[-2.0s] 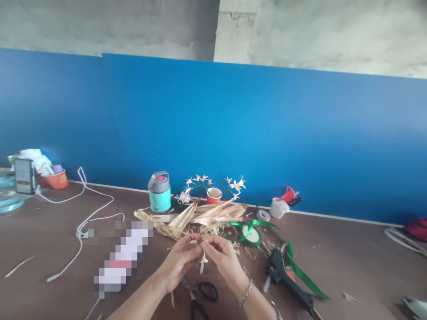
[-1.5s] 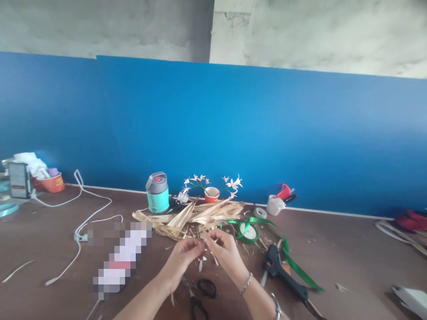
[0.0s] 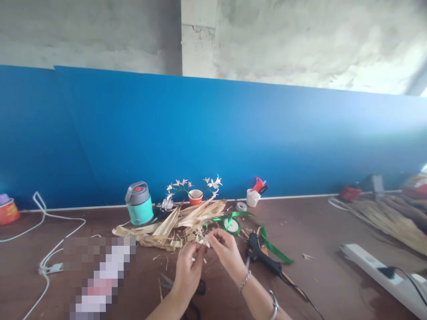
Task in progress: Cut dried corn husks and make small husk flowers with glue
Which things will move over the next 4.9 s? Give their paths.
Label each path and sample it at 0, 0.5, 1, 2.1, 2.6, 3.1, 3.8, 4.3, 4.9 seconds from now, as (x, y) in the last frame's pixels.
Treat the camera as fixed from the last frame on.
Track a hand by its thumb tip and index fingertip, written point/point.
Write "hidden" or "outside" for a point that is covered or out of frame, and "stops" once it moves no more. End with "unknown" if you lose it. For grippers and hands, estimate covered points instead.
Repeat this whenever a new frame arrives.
black hot glue gun: (257, 252) (257, 252) (251, 242) (256, 239) (238, 249) (234, 246) (235, 247) (234, 247) (230, 251)
small husk flower bud: (205, 243) (205, 242) (204, 242) (201, 242) (202, 244) (213, 253) (217, 257) stops
left hand: (205, 246)/(206, 256) (206, 247)/(205, 253) (203, 246)/(203, 250) (200, 245)/(201, 248) (201, 244)/(201, 250) (210, 254)/(212, 263) (213, 259)/(215, 267) stops
right hand: (208, 234)/(209, 243) (207, 237)/(209, 246) (252, 242)/(249, 237) (259, 245)/(257, 243) (236, 251)/(235, 253) (223, 251)/(223, 247) (224, 248)/(225, 251) (223, 249)/(227, 249) (218, 255)/(219, 257)

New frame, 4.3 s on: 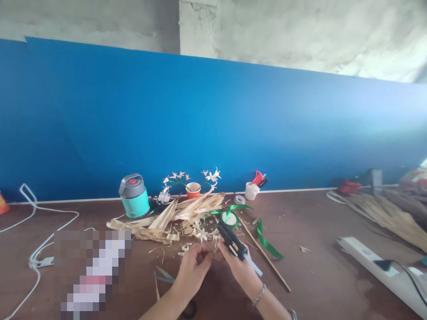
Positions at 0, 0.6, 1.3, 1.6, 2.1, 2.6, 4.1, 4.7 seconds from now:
black hot glue gun: (232, 242) (227, 245) (236, 239) (235, 241) (235, 241) (227, 251) (223, 253) (223, 252)
small husk flower bud: (214, 251) (213, 250) (214, 250) (216, 250) (214, 249) (201, 236) stops
left hand: (210, 251)/(212, 261) (213, 251)/(213, 261) (215, 249)/(215, 260) (216, 250)/(216, 259) (213, 250)/(211, 259) (201, 238)/(201, 246) stops
right hand: (221, 243)/(225, 243) (216, 248)/(217, 250) (223, 241)/(224, 247) (221, 242)/(223, 248) (221, 243)/(222, 246) (219, 253)/(219, 245) (218, 257)/(215, 259) (221, 255)/(216, 259)

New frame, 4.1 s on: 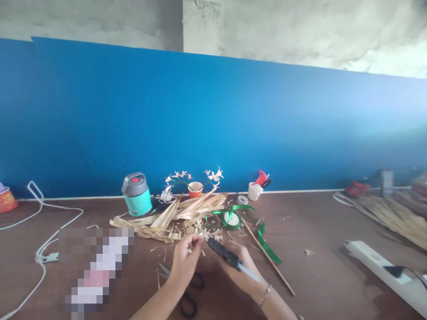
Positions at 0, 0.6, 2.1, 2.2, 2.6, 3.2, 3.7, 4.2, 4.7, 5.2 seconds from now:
black hot glue gun: (225, 253) (225, 253) (251, 240) (251, 241) (255, 231) (254, 242) stops
small husk flower bud: (204, 236) (204, 236) (196, 229) (195, 227) (191, 223) (182, 230) (183, 234) (183, 235) (186, 238) (188, 239)
left hand: (204, 238)/(205, 244) (204, 239)/(205, 244) (196, 232)/(197, 236) unknown
right hand: (220, 257)/(217, 259) (223, 256)/(218, 260) (259, 253)/(260, 247) (260, 254)/(261, 249) (244, 250)/(242, 247) (195, 251)/(189, 250) (196, 238)/(190, 236) (192, 236)/(192, 239) stops

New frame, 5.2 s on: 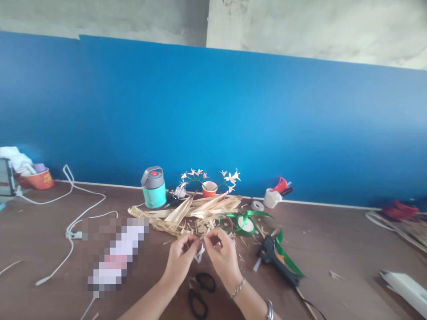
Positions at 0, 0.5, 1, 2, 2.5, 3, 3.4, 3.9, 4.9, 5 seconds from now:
right hand: (207, 239)/(207, 241) (209, 240)/(207, 243) (209, 240)/(207, 244) (210, 233)/(208, 239) (209, 233)/(208, 240) (209, 234)/(208, 241) (208, 234)/(207, 244) (201, 243)/(201, 250) (203, 240)/(204, 249) (203, 239)/(204, 245)

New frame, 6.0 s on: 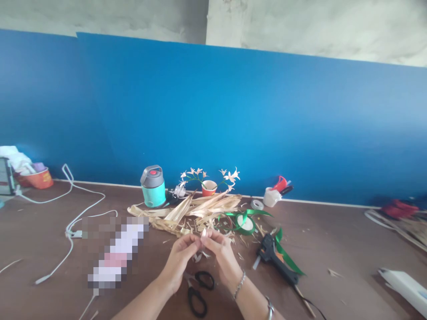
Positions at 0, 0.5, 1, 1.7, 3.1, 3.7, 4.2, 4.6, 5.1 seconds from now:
black hot glue gun: (270, 252) (270, 252) (264, 247) (270, 239) (226, 267) (227, 267) (227, 268) (227, 268) (238, 260)
small husk flower bud: (203, 235) (202, 235) (202, 235) (202, 232) (209, 242) stops
right hand: (202, 239)/(205, 243) (204, 237)/(205, 243) (265, 249)/(259, 244) (274, 247)/(274, 245) (231, 269)/(227, 270) (232, 271)/(228, 271) (232, 271)/(230, 273) (232, 270)/(229, 272) (240, 261)/(238, 258)

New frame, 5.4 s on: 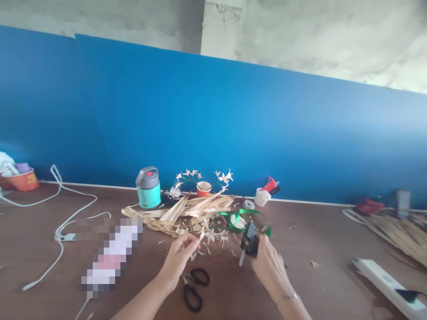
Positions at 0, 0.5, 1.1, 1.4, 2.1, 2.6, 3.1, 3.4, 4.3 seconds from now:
black hot glue gun: (250, 241) (262, 244) (263, 246) (265, 249) stops
small husk flower bud: (202, 236) (201, 235) (199, 234) (195, 231) (191, 227) (192, 231) (194, 235) stops
left hand: (201, 240)/(198, 248) (200, 239)/(197, 247) (197, 238)/(195, 246) (193, 234)/(193, 242) (190, 230)/(189, 238) (191, 232)/(190, 242) (194, 234)/(192, 242) stops
right hand: (257, 253)/(256, 246) (272, 258)/(271, 253) (269, 260)/(271, 254) (226, 252)/(221, 253) (197, 251)/(191, 253) (202, 232)/(201, 234) stops

